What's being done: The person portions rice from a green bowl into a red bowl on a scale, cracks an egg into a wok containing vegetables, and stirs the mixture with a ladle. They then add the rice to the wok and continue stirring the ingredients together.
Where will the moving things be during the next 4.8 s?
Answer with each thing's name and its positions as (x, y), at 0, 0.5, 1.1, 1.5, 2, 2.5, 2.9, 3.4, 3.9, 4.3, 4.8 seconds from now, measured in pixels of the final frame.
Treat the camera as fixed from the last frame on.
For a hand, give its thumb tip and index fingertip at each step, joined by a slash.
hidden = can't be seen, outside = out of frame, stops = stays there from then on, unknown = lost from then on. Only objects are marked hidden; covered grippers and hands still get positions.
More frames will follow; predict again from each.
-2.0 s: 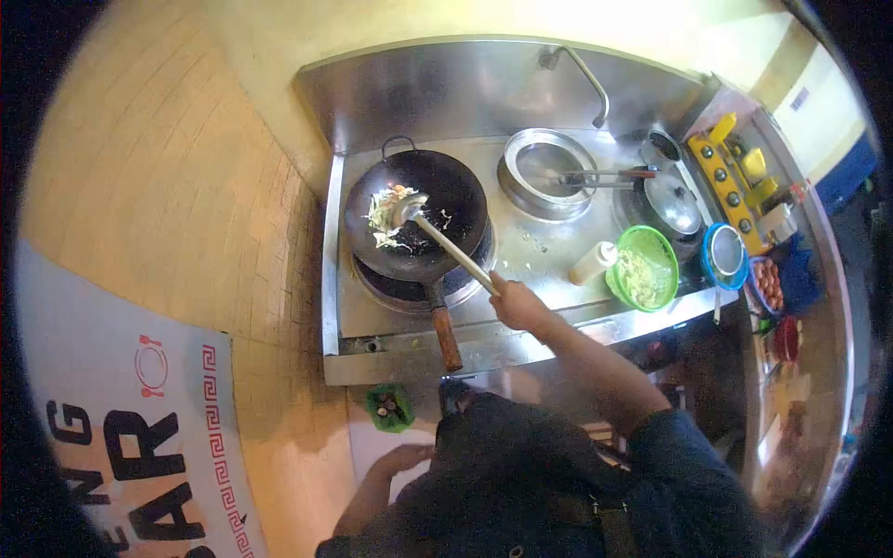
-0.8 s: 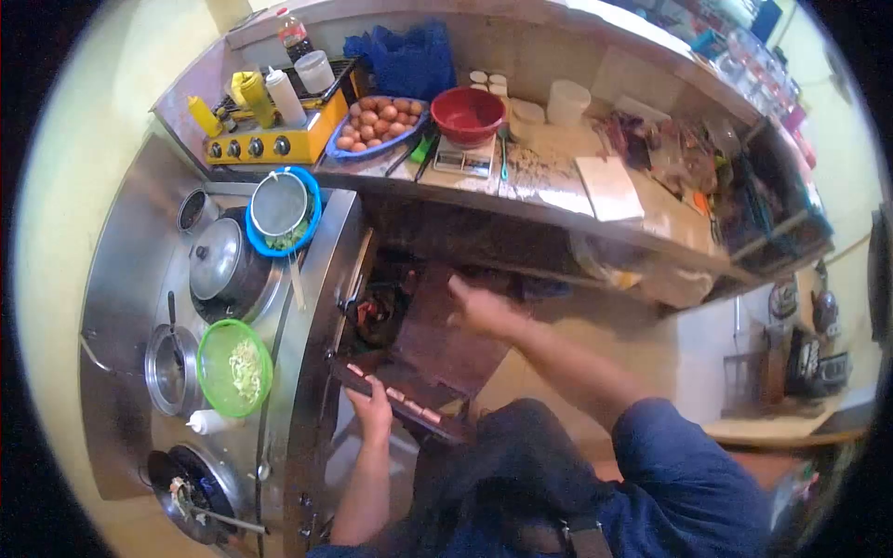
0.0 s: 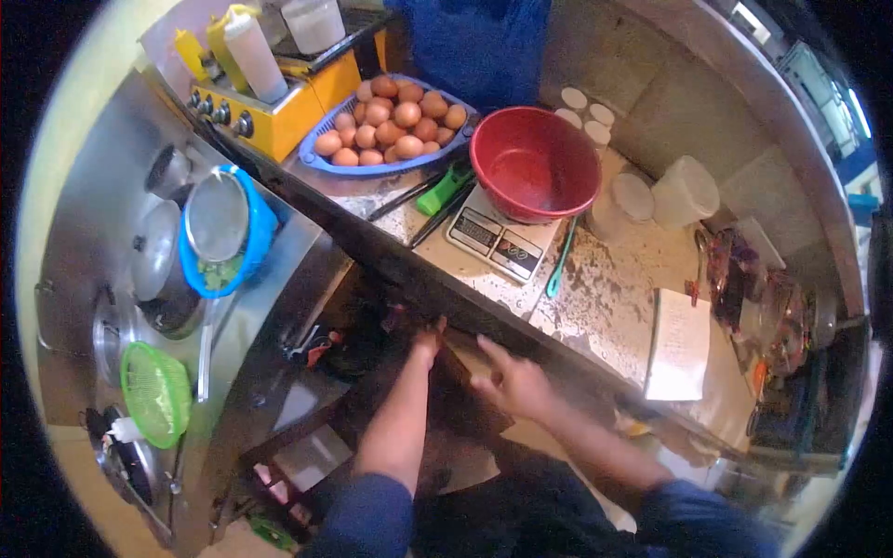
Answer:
green plastic bowl of rice: hidden hidden (458, 310) (468, 289) (432, 386) (424, 474) (480, 486) (484, 457) (534, 421) (526, 427) (539, 427)
lime green plastic scoop: hidden hidden hidden hidden (545, 541) (545, 541) (545, 541) (545, 541) (609, 438) (615, 449) (572, 409)
left hand: (444, 321)/(436, 312) (453, 309)/(446, 300) (508, 326)/(504, 306) (453, 300)/(450, 297) (421, 429)/(403, 411) (425, 539)/(407, 509) (447, 550)/(431, 517) (468, 537)/(451, 503) (507, 506)/(494, 473) (493, 511)/(478, 474) (504, 503)/(490, 462)
right hand: (476, 381)/(487, 336) (482, 337)/(497, 327) (507, 292)/(511, 286) (564, 347)/(570, 340) (558, 362)/(554, 327) outside unknown

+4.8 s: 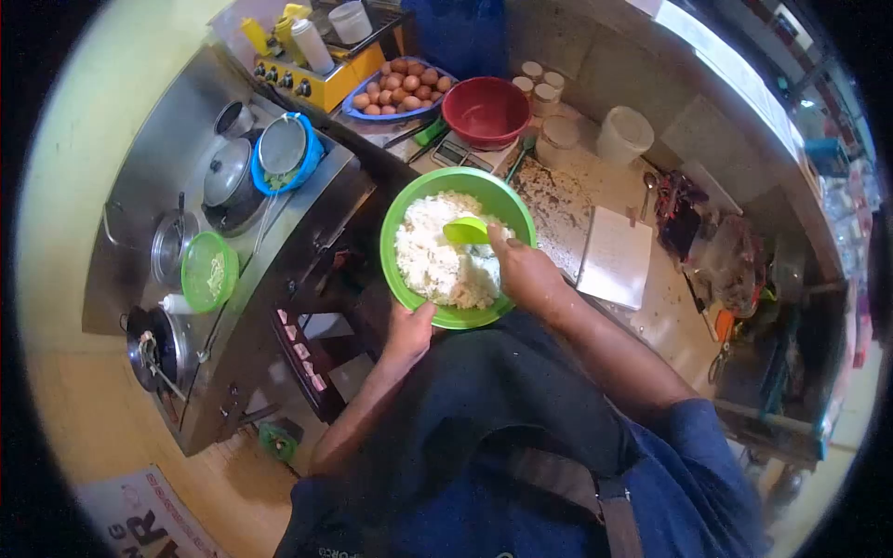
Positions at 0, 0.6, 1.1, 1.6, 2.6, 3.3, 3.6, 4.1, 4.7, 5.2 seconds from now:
green plastic bowl of rice: (458, 248) (472, 258) (474, 181) (435, 90) (444, 68) (416, 55) (422, 52) (413, 91) (409, 231) (416, 228)
lime green plastic scoop: (474, 233) hidden hidden hidden (440, 67) (511, 57) (481, 1) (449, 56) (408, 191) (408, 191)
left hand: (433, 305)/(427, 272) (450, 304)/(442, 273) (449, 220)/(441, 196) (413, 129)/(404, 110) (434, 111)/(409, 87) (407, 97)/(379, 73) (414, 91)/(388, 70) (415, 127)/(402, 114) (414, 280)/(403, 263) (417, 279)/(406, 259)
right hand: (510, 268)/(495, 230) (469, 286)/(449, 261) (465, 203)/(440, 170) (485, 63)/(465, 41) (470, 90)/(440, 76) (531, 87)/(506, 73) (490, 42)/(466, 26) (462, 90)/(439, 71) (500, 117)/(490, 106) (499, 83)/(502, 77)

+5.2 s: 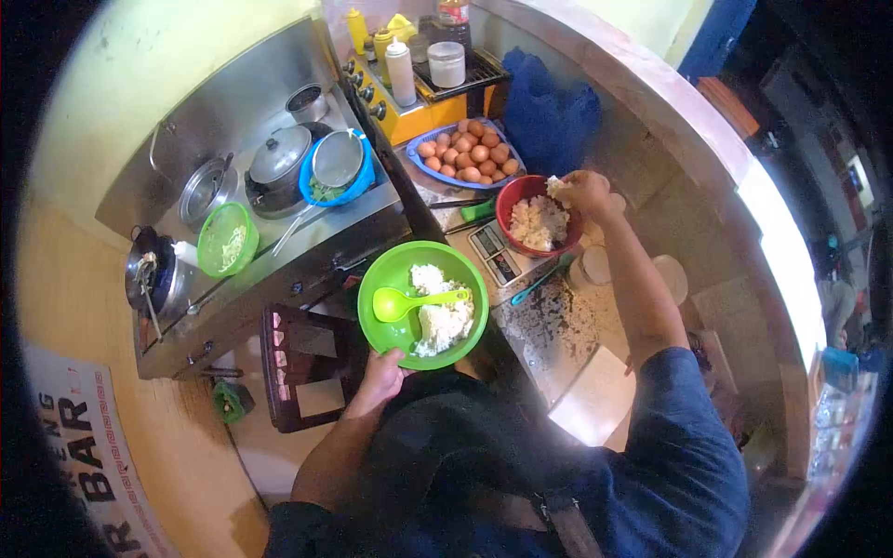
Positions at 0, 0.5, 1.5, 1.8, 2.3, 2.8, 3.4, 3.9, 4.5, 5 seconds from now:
green plastic bowl of rice: (423, 306) (443, 321) (437, 326) (428, 329) (424, 332) (432, 336) (415, 352) (417, 344) (431, 341) (429, 343)
left hand: (404, 352)/(402, 329) (413, 365)/(417, 344) (408, 369)/(413, 359) (403, 378)/(407, 362) (398, 378)/(400, 364) (402, 376)/(407, 371) (388, 399)/(393, 388) (393, 391)/(397, 377) stops
right hand: (559, 196)/(565, 188) (425, 341)/(421, 328) (489, 280)/(488, 272) (546, 225)/(557, 217) (551, 210)/(554, 211) (469, 308)/(465, 302) (527, 225)/(535, 214) (504, 237)/(507, 234) (420, 361)/(416, 356) (502, 247)/(502, 244)

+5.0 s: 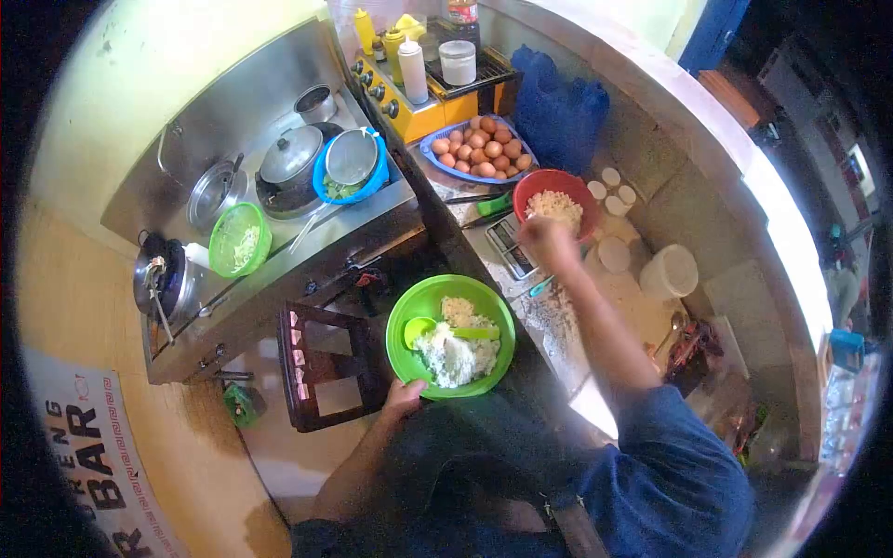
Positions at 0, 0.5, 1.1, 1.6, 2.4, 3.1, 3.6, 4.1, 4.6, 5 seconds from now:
green plastic bowl of rice: (451, 336) (441, 341) (448, 332) (460, 331) (442, 334) (449, 331) (458, 337) (452, 346) (446, 329) (472, 321)
left hand: (422, 384)/(425, 371) (418, 393)/(420, 378) (425, 375)/(425, 361) (431, 376)/(436, 360) (419, 386)/(421, 367) (422, 377)/(424, 359) (428, 381)/(434, 368) (425, 391)/(426, 379) (422, 375)/(424, 361) (441, 363)/(445, 353)
right hand: (522, 238)/(522, 235) (546, 207)/(552, 206) (552, 194)/(550, 193) (538, 214)/(543, 211) (543, 199)/(546, 195) (552, 189)/(545, 186) (436, 374)/(429, 349) (528, 206)/(535, 203) (568, 194)/(567, 187) (476, 332)/(471, 316)

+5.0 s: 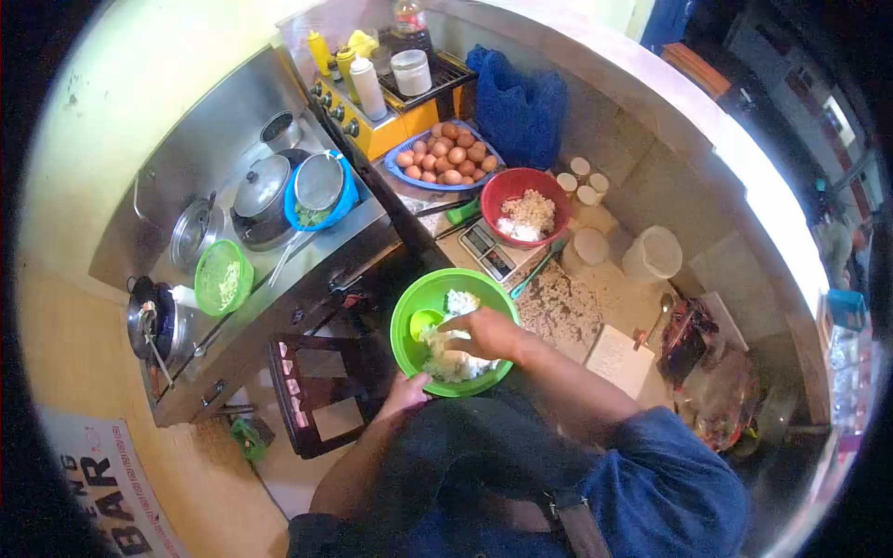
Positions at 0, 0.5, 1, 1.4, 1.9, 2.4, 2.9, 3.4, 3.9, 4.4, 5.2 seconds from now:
green plastic bowl of rice: (455, 332) (440, 348) (431, 344) (459, 341) (465, 344) (452, 349) (443, 358) (463, 365) (469, 363) (465, 313) (472, 305)
left hand: (428, 377)/(432, 367) (418, 399)/(421, 383) (415, 391)/(415, 377) (435, 383)/(440, 367) (440, 383)/(445, 363) (429, 392)/(431, 370) (424, 400)/(423, 382) (441, 399)/(437, 377) (448, 391)/(443, 369) (456, 333)/(447, 321) (438, 376)/(438, 373)
right hand: (455, 344)/(449, 329) (511, 207)/(516, 201) (530, 180)/(529, 183) (452, 329)/(449, 323) (463, 364)/(458, 358) (502, 283)/(498, 271) (522, 188)/(525, 185) (464, 374)/(464, 369) (473, 362)/(474, 361) (523, 185)/(530, 182) (490, 306)/(495, 308)

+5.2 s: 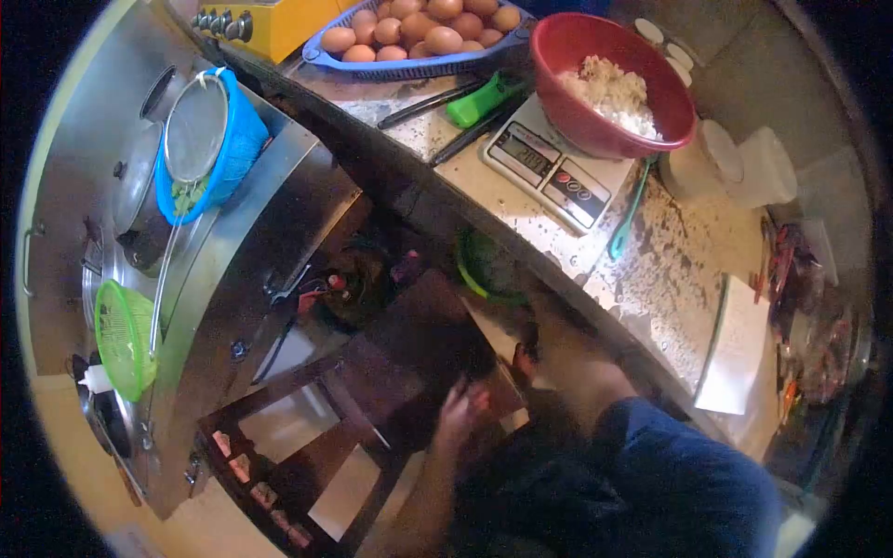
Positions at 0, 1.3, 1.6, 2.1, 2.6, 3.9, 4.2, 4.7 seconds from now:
left hand: (473, 390)/(468, 380) (446, 508)/(443, 497) (454, 381)/(446, 363) (451, 315)/(449, 308) (603, 45)/(598, 27) outside outside (191, 551)/(196, 538)
right hand: (521, 260)/(526, 261) (508, 257)/(512, 253) (509, 266)/(509, 263) (795, 129)/(790, 108) (651, 60)/(641, 52) (494, 138)/(533, 146) (237, 354)/(262, 324) (283, 400)/(309, 394)

